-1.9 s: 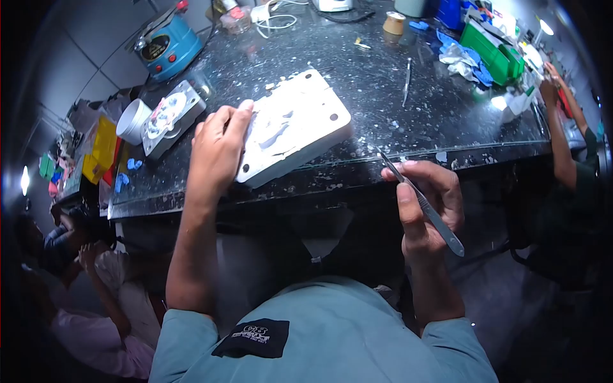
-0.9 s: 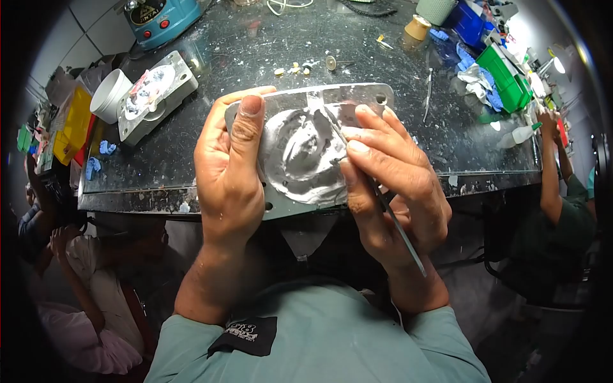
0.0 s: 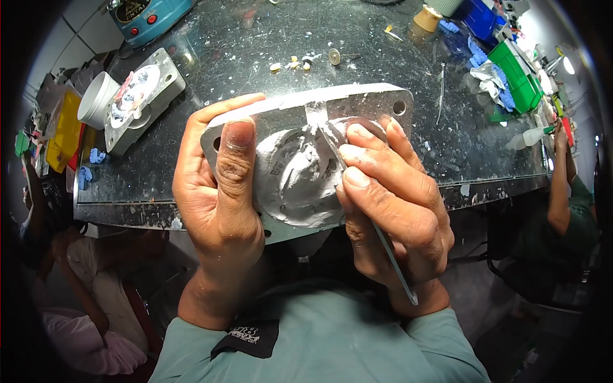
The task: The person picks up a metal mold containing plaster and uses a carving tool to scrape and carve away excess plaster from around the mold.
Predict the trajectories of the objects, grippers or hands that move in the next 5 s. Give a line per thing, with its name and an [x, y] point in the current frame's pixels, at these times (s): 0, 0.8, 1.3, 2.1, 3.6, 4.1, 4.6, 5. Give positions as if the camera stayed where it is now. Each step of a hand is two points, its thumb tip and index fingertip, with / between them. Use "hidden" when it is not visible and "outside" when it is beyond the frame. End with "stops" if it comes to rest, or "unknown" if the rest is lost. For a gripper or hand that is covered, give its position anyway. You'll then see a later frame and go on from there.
metal mold half with white plaster: [308, 158] [311, 163] [316, 166] [315, 167] [316, 164] [304, 167] [268, 150] [267, 148]
flat-handled steel carving scalpel: [370, 215] [390, 226] [400, 231] [386, 233] [410, 221] [393, 221] [317, 234] [311, 241]
left hand: [240, 119]/[257, 97] [239, 134]/[254, 102] [238, 131]/[252, 103] [238, 126]/[255, 101] [242, 117]/[262, 105] [217, 128]/[239, 104] [181, 168]/[194, 121] [184, 174]/[195, 126]
right hand: [342, 190]/[357, 177] [351, 190]/[361, 182] [352, 196]/[375, 184] [351, 186]/[356, 178] [365, 184]/[371, 174] [346, 194]/[370, 172] [280, 191]/[291, 180] [278, 187]/[274, 178]

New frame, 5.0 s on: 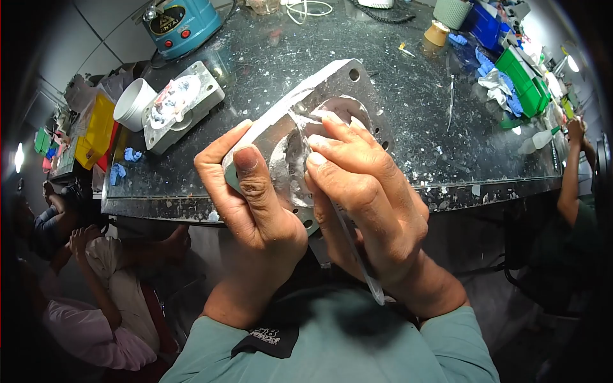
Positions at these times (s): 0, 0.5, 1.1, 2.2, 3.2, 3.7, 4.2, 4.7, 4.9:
metal mold half with white plaster: [306, 144] [311, 150] [317, 146] [322, 147] [337, 169] [332, 171] stops
flat-handled steel carving scalpel: [342, 216] [384, 204] [388, 209] [354, 239] [443, 175] [445, 173] [443, 198] [450, 174] [449, 181]
left hand: [240, 158]/[246, 125] [250, 168]/[247, 128] [259, 177]/[250, 130] [262, 181]/[258, 130] [275, 107]/[300, 105] [274, 114]/[297, 110] stops
right hand: [315, 174]/[314, 162] [336, 181]/[353, 159] [348, 193]/[356, 169] [334, 198]/[332, 179] [393, 171]/[401, 158] [397, 171]/[402, 161] [396, 178]/[390, 170] [397, 174]/[399, 156] [395, 170]/[395, 161]

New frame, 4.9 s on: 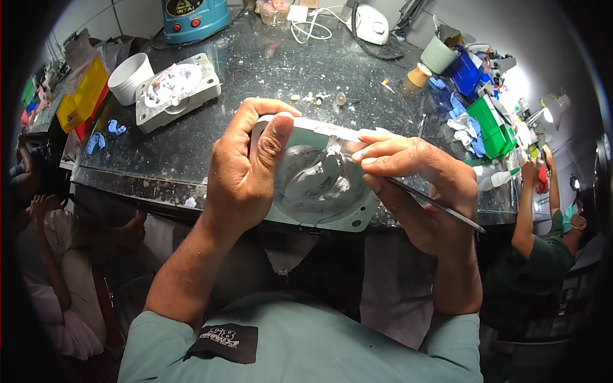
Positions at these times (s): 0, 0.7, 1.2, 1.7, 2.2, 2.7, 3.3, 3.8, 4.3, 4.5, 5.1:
flat-handled steel carving scalpel: [411, 190] [382, 207] [383, 201] [373, 210] [373, 204] [369, 206] [368, 206] [364, 199] [367, 204] [366, 204] [374, 197]
left hand: [285, 118]/[293, 120] [277, 125]/[282, 117] [278, 128]/[284, 117] [277, 125]/[282, 118] [274, 118]/[284, 115] stops
right hand: [369, 178]/[371, 170] [348, 187]/[359, 172] [351, 188]/[365, 175] [346, 188]/[356, 180] [347, 177]/[358, 167] [344, 188]/[359, 177] [341, 185]/[355, 177] [342, 177]/[349, 168] [343, 180]/[350, 171] [342, 176]/[348, 169] [345, 174]/[350, 162]

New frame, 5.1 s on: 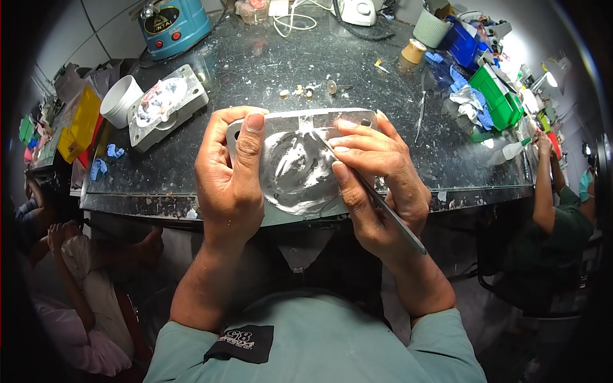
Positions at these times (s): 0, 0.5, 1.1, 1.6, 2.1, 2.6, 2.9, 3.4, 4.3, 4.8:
metal mold half with white plaster: [303, 166] [304, 165] [310, 160] [289, 168] [285, 167] [276, 162] [281, 162] [286, 168] stops
flat-handled steel carving scalpel: [370, 190] [373, 189] [406, 214] [372, 201] [352, 199] [316, 203] [317, 217] [324, 233] [320, 244] [326, 235]
left hand: [256, 119]/[264, 119] [256, 119]/[263, 116] [253, 118]/[264, 118] [249, 115]/[270, 119] [234, 173]/[248, 123] [234, 180]/[241, 131] [234, 188]/[238, 140] [235, 205]/[230, 149] [236, 213]/[234, 155] [237, 203]/[234, 149]
right hand: [336, 168]/[339, 155] [337, 166]/[339, 160] [380, 176]/[381, 155] [365, 185]/[362, 165] [318, 180]/[327, 165] [285, 188]/[292, 173] [295, 194]/[293, 181] [290, 214]/[298, 200] [292, 219]/[291, 212] [291, 215]/[299, 195]

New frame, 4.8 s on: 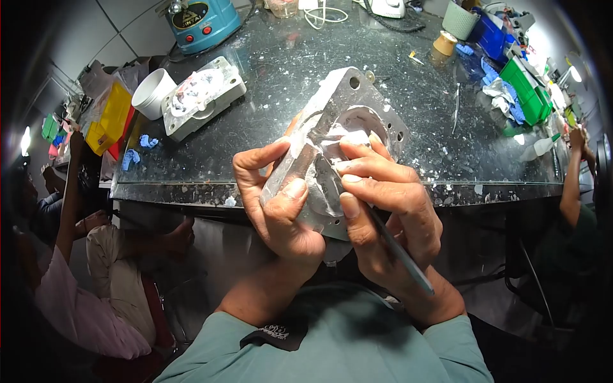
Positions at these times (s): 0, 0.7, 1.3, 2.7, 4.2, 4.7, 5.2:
metal mold half with white plaster: [333, 153] [332, 155] [339, 155] [356, 184] [356, 189] stops
flat-handled steel carving scalpel: [374, 220] [376, 221] [387, 223] [451, 153] [450, 165] [453, 177] [446, 181]
left hand: [283, 188]/[279, 134] [292, 196]/[275, 144] [286, 204]/[281, 139] [307, 157]/[334, 131] [306, 162]/[329, 134] [310, 163]/[337, 139] [310, 162]/[337, 137]
right hand: [339, 200]/[350, 179] [342, 196]/[346, 185] [354, 208]/[361, 195] [417, 175]/[413, 152] [404, 175]/[400, 159] [410, 192]/[410, 173] [408, 196]/[406, 175]

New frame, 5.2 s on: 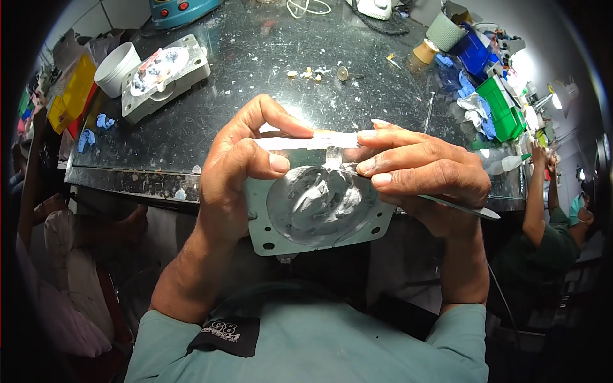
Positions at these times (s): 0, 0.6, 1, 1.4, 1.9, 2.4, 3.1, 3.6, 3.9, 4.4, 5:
flat-handled steel carving scalpel: [419, 193] [417, 196] [429, 183] [421, 186] [422, 180] [422, 207] [406, 223] [404, 225] [420, 228] [414, 225] [399, 239]
left hand: [269, 160]/[301, 133] [269, 159]/[299, 133] [269, 164]/[297, 135] [268, 165]/[294, 134] [268, 166]/[297, 133] [271, 161]/[297, 134] [271, 162]/[294, 135] [271, 148]/[292, 122] [270, 155]/[294, 122] [267, 156]/[291, 124] [266, 155]/[285, 124]
right hand: [375, 205]/[376, 184] [370, 206]/[371, 183] [376, 194]/[379, 177] [376, 197]/[378, 180] [378, 195]/[380, 177] [373, 203]/[375, 185] [361, 204]/[368, 198] [364, 197]/[375, 185] [373, 204]/[384, 191] [369, 205]/[373, 192] [365, 204]/[368, 195]

